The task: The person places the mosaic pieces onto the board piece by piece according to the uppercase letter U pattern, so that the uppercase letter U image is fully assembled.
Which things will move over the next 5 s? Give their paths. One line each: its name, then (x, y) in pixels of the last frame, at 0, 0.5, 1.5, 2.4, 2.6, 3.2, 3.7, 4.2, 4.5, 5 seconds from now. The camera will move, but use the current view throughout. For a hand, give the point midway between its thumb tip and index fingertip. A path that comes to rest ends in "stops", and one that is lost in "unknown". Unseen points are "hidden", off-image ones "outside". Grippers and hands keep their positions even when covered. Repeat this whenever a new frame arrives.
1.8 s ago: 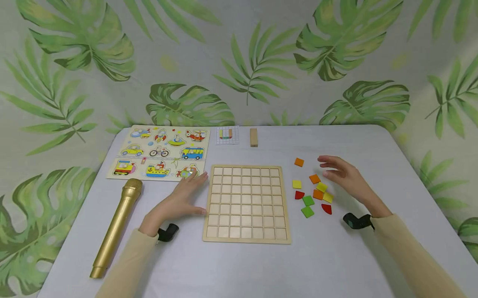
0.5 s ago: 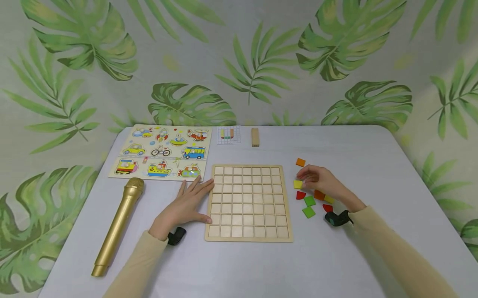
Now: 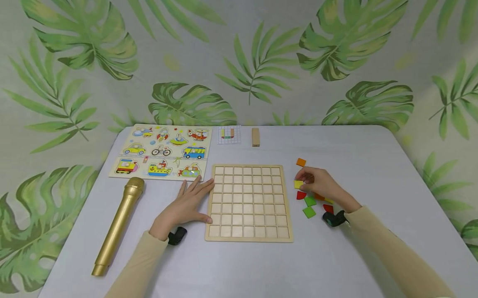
yellow square tile: (299, 184) (299, 185) (254, 179) (229, 178) stops
right hand: (300, 183) (300, 182) (256, 175) (232, 174) (232, 174) (232, 175) (248, 167) (291, 167) (314, 171) (330, 178)

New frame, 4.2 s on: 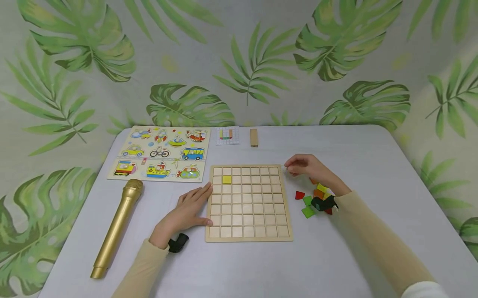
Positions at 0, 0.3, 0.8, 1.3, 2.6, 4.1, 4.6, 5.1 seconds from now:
yellow square tile: (322, 188) (322, 188) (322, 188) (322, 187) (302, 185) (230, 184) (227, 187) (226, 189)
right hand: (289, 167) (312, 171) (328, 177) (324, 184) (305, 181) (233, 180) (230, 183) (230, 185)

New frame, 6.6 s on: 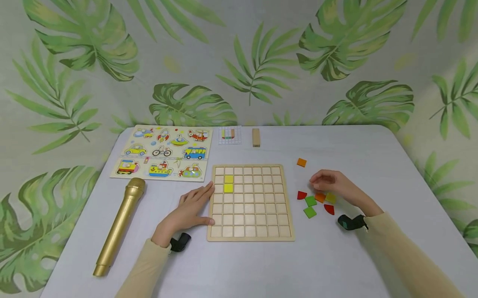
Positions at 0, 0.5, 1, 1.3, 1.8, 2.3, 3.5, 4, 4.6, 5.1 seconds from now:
yellow square tile: (330, 198) (330, 198) (330, 198) (330, 196) (330, 197) (319, 192) (244, 190) (231, 194) (228, 198) (228, 198)
right hand: (314, 183) (332, 188) (331, 191) (330, 194) (332, 195) (321, 189) (246, 187) (233, 191) (230, 195) (238, 188)

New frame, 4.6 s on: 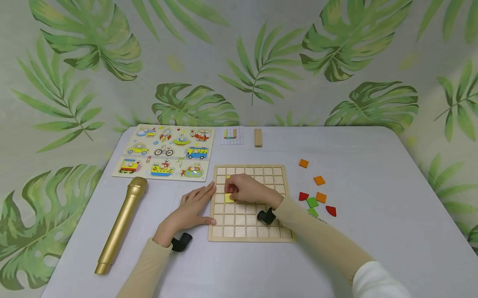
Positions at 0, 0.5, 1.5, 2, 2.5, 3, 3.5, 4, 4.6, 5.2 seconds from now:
red quarter-circle tile: (303, 196) (303, 196) (303, 196) (303, 196) (302, 196) (303, 197) (297, 194) (270, 197) (239, 202) (230, 207)
right hand: (232, 195) (240, 188) (300, 186) (307, 188) (305, 193) (303, 196) (299, 193) (273, 195) (242, 200) (234, 205)

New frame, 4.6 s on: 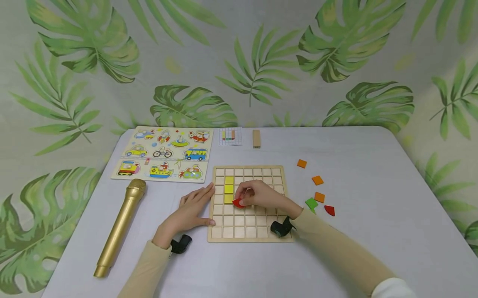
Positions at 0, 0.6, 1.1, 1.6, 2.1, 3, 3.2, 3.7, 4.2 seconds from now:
red quarter-circle tile: (238, 203) (229, 208) stops
right hand: (241, 201) (233, 205) (233, 207) (235, 206) (235, 206) (284, 197) (296, 197) (309, 201) (311, 209)

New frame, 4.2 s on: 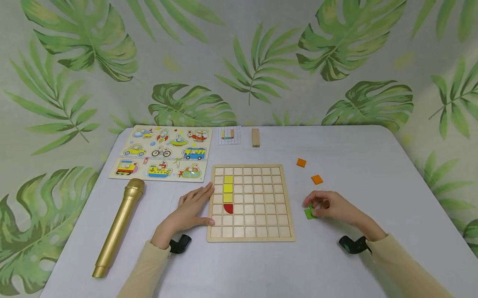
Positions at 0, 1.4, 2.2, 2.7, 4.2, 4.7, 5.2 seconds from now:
green square tile: (309, 213) (290, 210) (248, 207) (239, 208) stops
right hand: (310, 208) (292, 204) (250, 203) (242, 204) (278, 192) (303, 193) (310, 199)

